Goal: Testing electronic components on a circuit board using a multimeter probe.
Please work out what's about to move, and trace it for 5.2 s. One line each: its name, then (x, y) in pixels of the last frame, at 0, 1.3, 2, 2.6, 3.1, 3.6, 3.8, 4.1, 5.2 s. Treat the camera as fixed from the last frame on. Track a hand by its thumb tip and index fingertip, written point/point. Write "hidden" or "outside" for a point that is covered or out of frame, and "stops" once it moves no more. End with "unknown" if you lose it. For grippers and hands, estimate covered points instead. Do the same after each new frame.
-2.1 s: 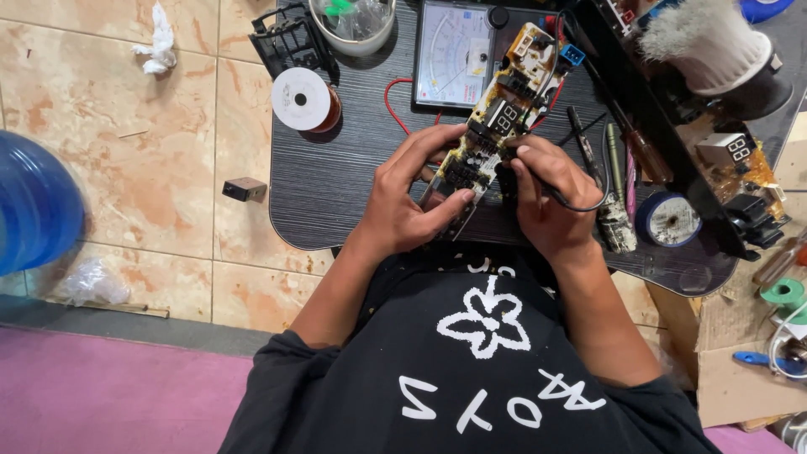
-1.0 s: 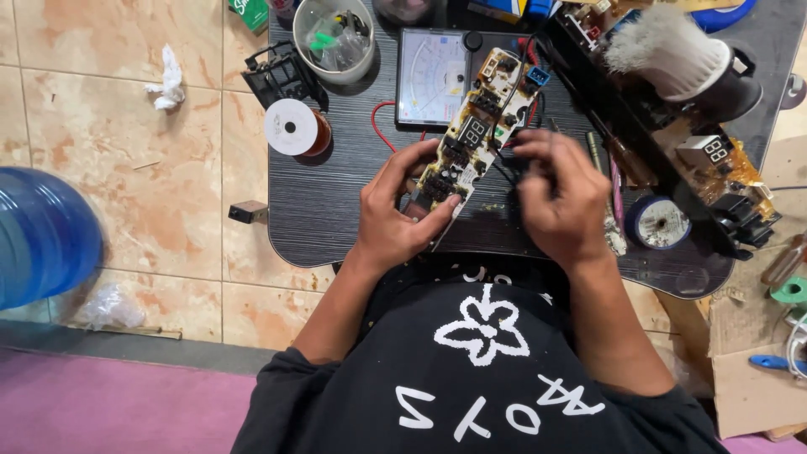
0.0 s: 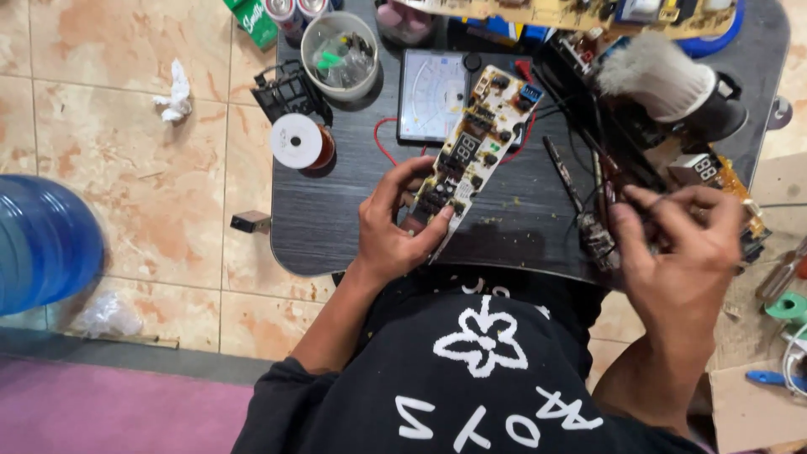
long white circuit board with digit display: (469, 155) (468, 206) (470, 212) (475, 187) stops
black multimeter probe: (656, 206) (543, 143) (597, 207) (583, 210) (544, 235) (540, 239) (539, 240) (536, 239) (529, 235)
left hand: (449, 207)/(429, 162) (436, 232)/(459, 187) (439, 230)/(464, 191) (445, 206)/(468, 163) (459, 215)/(470, 167) (477, 219)/(486, 167) stops
right hand: (624, 203)/(640, 183) (516, 137)/(526, 130) (581, 187)/(568, 189) (571, 198)/(561, 187) (528, 221)/(532, 217) (526, 223)/(530, 223) (527, 224)/(529, 224) (523, 219)/(524, 219) (517, 216)/(520, 217)

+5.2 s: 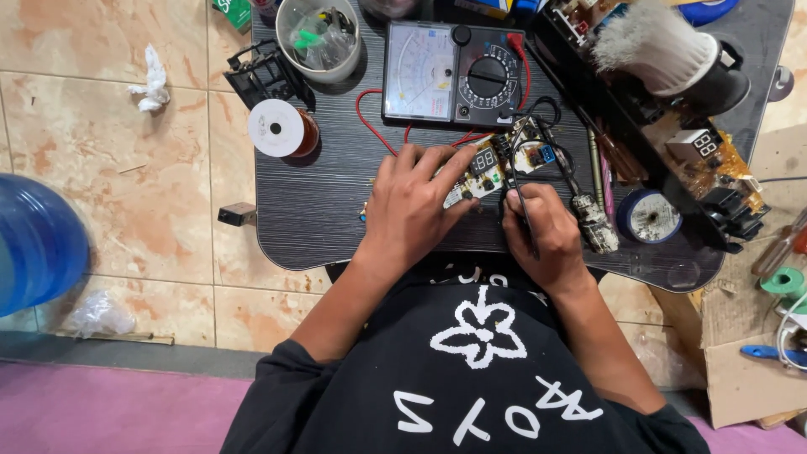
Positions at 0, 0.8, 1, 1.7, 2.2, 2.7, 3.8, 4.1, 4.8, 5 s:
long white circuit board with digit display: (465, 172) (464, 171) (464, 173) (431, 177) (446, 175) (451, 159) (448, 161) (446, 165) (438, 182) (438, 182)
black multimeter probe: (522, 221) (522, 218) (570, 216) (548, 194) (591, 170) (594, 138) (588, 139) (581, 155) (567, 172) (566, 183)
left hand: (467, 202)/(475, 147) (466, 204)/(474, 149) (466, 204)/(474, 152) (442, 203)/(456, 147) (459, 194)/(471, 141) (483, 243)/(475, 194) (537, 265)/(538, 237) (528, 303)/(530, 282) (435, 210)/(435, 159) (440, 206)/(436, 160)
right hand: (509, 201)/(513, 202) (506, 201)/(511, 201) (567, 211)/(569, 208) (534, 191)/(528, 181) (541, 183)/(568, 145) (550, 140)/(572, 111) (549, 145)/(567, 115) (543, 149)/(557, 128) (561, 178)/(541, 171) (558, 183)/(540, 176)

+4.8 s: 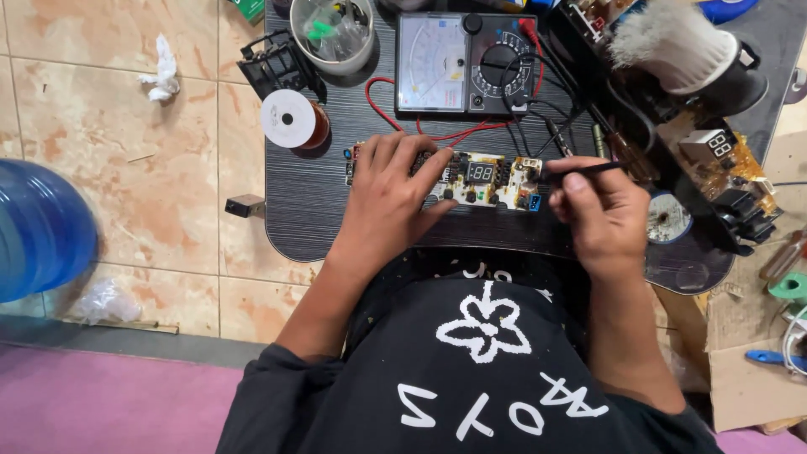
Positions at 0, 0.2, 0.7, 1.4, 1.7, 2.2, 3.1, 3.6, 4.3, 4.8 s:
black multimeter probe: (580, 170) (578, 180) (570, 190) (561, 188) (561, 186) (552, 181) (543, 182) stops
left hand: (445, 206)/(447, 154) (450, 202)/(448, 156) (457, 206)/(462, 153) (458, 204)/(462, 155) (458, 208)/(471, 151) (460, 208)/(470, 158) stops
right hand: (573, 176)/(553, 169) (571, 181)/(552, 173) (572, 182)/(559, 183) (564, 181)/(551, 182) (557, 177)/(543, 182) (564, 172)/(561, 170) (560, 174)/(563, 159) (555, 175)/(557, 160) (557, 173)/(554, 169) (560, 172)/(552, 173)

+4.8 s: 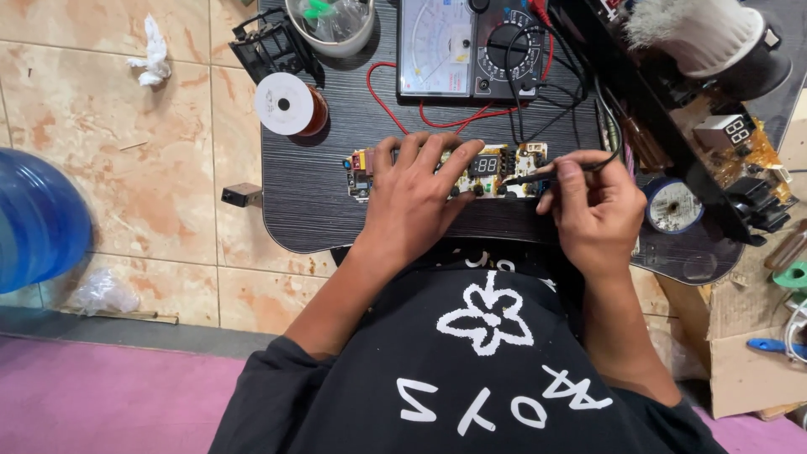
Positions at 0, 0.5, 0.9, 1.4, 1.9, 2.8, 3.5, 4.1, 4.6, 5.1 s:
black multimeter probe: (552, 174) (557, 174) (569, 171) (561, 171) (557, 171) (552, 170) stops
right hand: (570, 160)/(561, 161) (583, 159)/(568, 164) (597, 154)/(583, 158) (582, 155)/(571, 161) (575, 157)/(566, 163) (568, 152)/(569, 147) (562, 160)/(562, 156) (561, 162)/(562, 160) (560, 159)/(561, 159) (565, 154)/(562, 154)

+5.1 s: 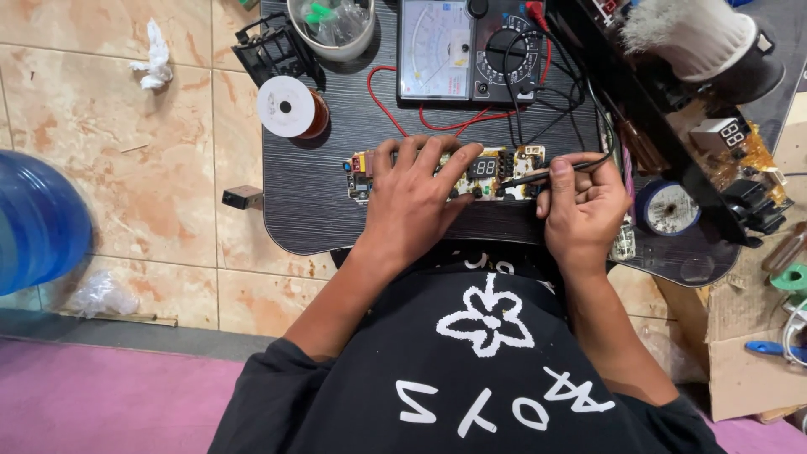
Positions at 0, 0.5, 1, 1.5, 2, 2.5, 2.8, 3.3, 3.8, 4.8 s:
left hand: (463, 200)/(476, 148) (464, 200)/(477, 148) (465, 199)/(476, 147) (464, 200)/(480, 142) (464, 200)/(480, 142) (465, 200)/(480, 142) (472, 202)/(488, 131) (505, 184)/(490, 186) (500, 185)/(493, 191) (491, 190)/(490, 194)

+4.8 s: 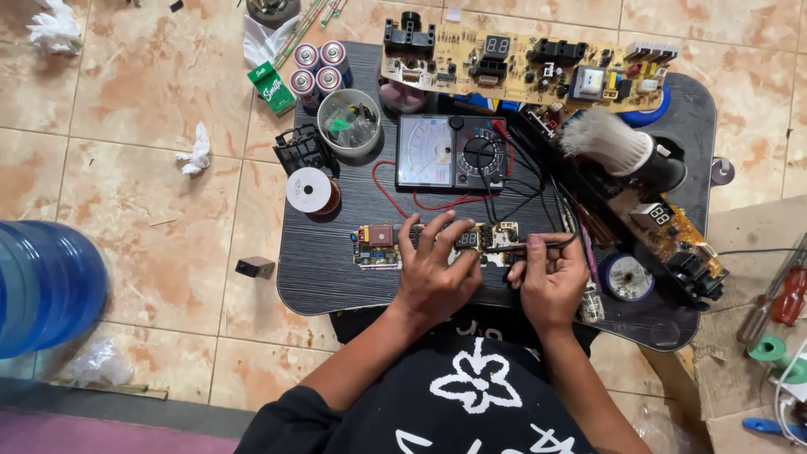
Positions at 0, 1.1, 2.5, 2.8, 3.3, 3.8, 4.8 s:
black multimeter probe: (526, 247) (525, 243) (528, 250) (528, 255) (524, 233) (521, 226) (522, 225)
left hand: (471, 254)/(470, 258) (477, 249)/(475, 253) (465, 259)/(465, 216) stops
right hand: (536, 236)/(531, 238) (536, 235)/(532, 237) (513, 243)/(519, 244) (502, 244)/(505, 245) (506, 233)/(501, 236) (507, 228)/(506, 229) (504, 228)/(507, 228)

